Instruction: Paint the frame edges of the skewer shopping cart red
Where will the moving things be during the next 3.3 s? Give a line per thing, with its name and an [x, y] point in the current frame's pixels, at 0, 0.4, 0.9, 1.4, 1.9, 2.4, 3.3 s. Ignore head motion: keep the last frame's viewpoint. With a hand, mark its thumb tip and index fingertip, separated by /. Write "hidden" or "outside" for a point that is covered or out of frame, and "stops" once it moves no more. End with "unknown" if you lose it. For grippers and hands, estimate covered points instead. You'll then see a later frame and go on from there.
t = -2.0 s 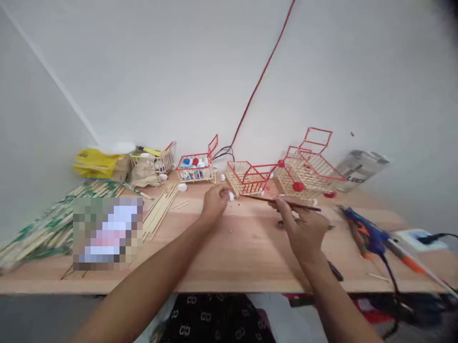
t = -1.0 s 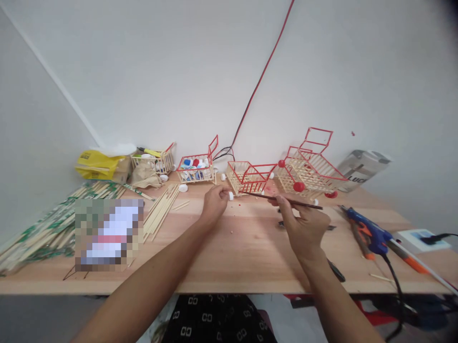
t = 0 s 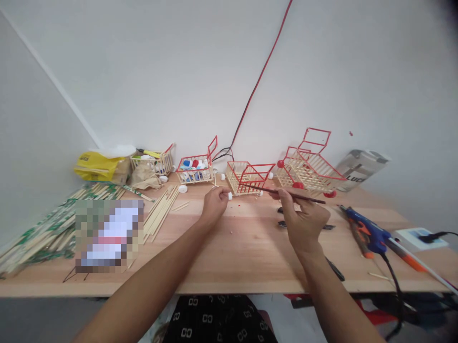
thin brown paintbrush: [282, 193] [280, 199] [276, 198] [284, 195] [307, 190] [323, 192] [409, 226]
right hand: [282, 191]/[275, 193] [277, 195]/[272, 197] [274, 195]/[269, 197] [284, 191]/[276, 192] [308, 186]/[299, 189] [330, 188]/[318, 190] [442, 228]/[407, 224]

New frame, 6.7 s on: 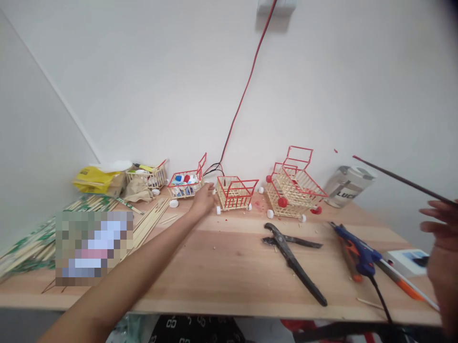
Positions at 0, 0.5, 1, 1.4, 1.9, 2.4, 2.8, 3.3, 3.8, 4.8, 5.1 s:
thin brown paintbrush: hidden [366, 233] [343, 257] [326, 275] [305, 275] [292, 266] [299, 264] [290, 265] [295, 265] [304, 256] [302, 259]
skewer shopping cart with red edges and white wheels: [235, 194] [237, 199] [238, 204] [230, 212] stops

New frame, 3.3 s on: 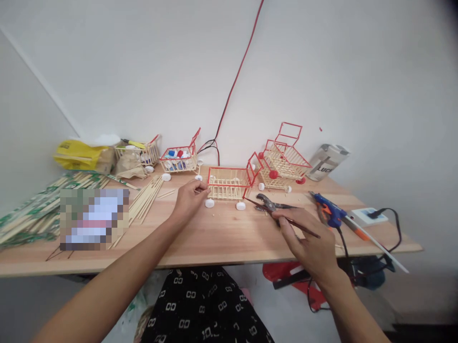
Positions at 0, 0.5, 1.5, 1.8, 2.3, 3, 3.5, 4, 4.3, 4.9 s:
thin brown paintbrush: [282, 216] [285, 216] [293, 207] [292, 209] [284, 212] [272, 210] [272, 211] [282, 211] [279, 206] [267, 212]
right hand: [283, 220]/[275, 216] [287, 218]/[280, 214] [295, 211]/[288, 209] [293, 211]/[286, 210] [285, 213]/[279, 213] [273, 211]/[266, 209] [274, 213]/[267, 211] [280, 211]/[274, 209] [279, 207]/[273, 205] [267, 213]/[260, 212]

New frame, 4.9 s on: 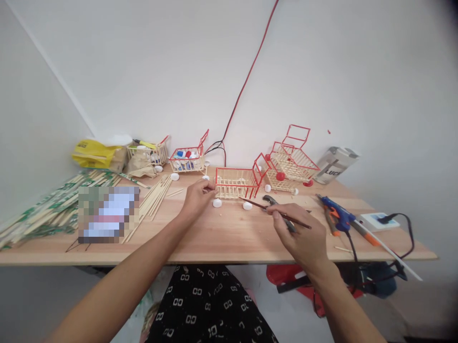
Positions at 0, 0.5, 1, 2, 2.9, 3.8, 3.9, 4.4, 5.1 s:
thin brown paintbrush: [276, 212] [285, 212] [284, 213] [290, 209] [289, 213] [287, 211] [291, 212] [286, 215] [270, 208]
right hand: [276, 213]/[269, 212] [285, 213]/[278, 211] [283, 213]/[275, 212] [290, 209]/[282, 208] [293, 217]/[286, 213] [288, 216]/[282, 211] [289, 216]/[283, 211] [286, 219]/[280, 214] [272, 210]/[265, 208]

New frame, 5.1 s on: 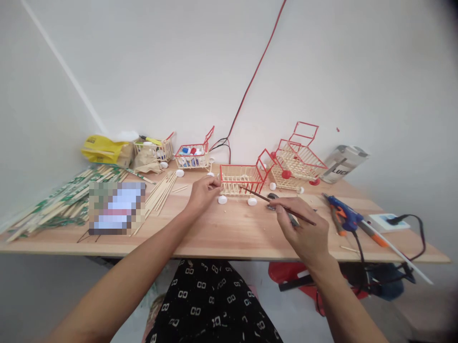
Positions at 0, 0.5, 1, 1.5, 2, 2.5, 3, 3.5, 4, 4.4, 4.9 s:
thin brown paintbrush: [277, 205] [273, 209] [276, 209] [275, 207] [277, 207] [275, 210] [271, 212] [273, 209] [274, 207] [275, 208] [270, 206]
right hand: [279, 208]/[272, 205] [276, 211]/[269, 209] [278, 212]/[270, 209] [277, 208]/[270, 207] [278, 210]/[272, 208] [277, 214]/[270, 210] [273, 215]/[266, 213] [274, 212]/[268, 210] [276, 210]/[268, 207] [276, 210]/[268, 208] [271, 210]/[263, 208]

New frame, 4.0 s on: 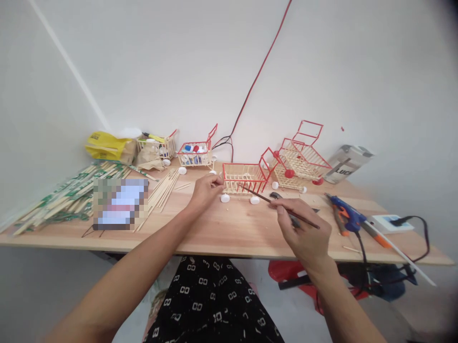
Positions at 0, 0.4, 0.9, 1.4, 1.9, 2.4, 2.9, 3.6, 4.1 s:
thin brown paintbrush: [278, 206] [279, 206] [273, 205] [272, 208] [266, 206] [262, 206] [263, 208] [274, 206] [401, 219]
left hand: [223, 186]/[223, 188] [224, 186]/[223, 188] [224, 186]/[223, 188] [224, 186]/[223, 188] [223, 186]/[223, 188] [223, 187]/[224, 185] [222, 184]/[224, 185] [223, 184]/[224, 186] [222, 180]/[220, 175]
right hand: [279, 208]/[272, 205] [279, 208]/[272, 206] [274, 208]/[266, 206] [273, 210]/[266, 207] [271, 209]/[263, 207] [262, 209]/[256, 208] [264, 210]/[258, 208] [274, 209]/[267, 206] [417, 219]/[400, 218]

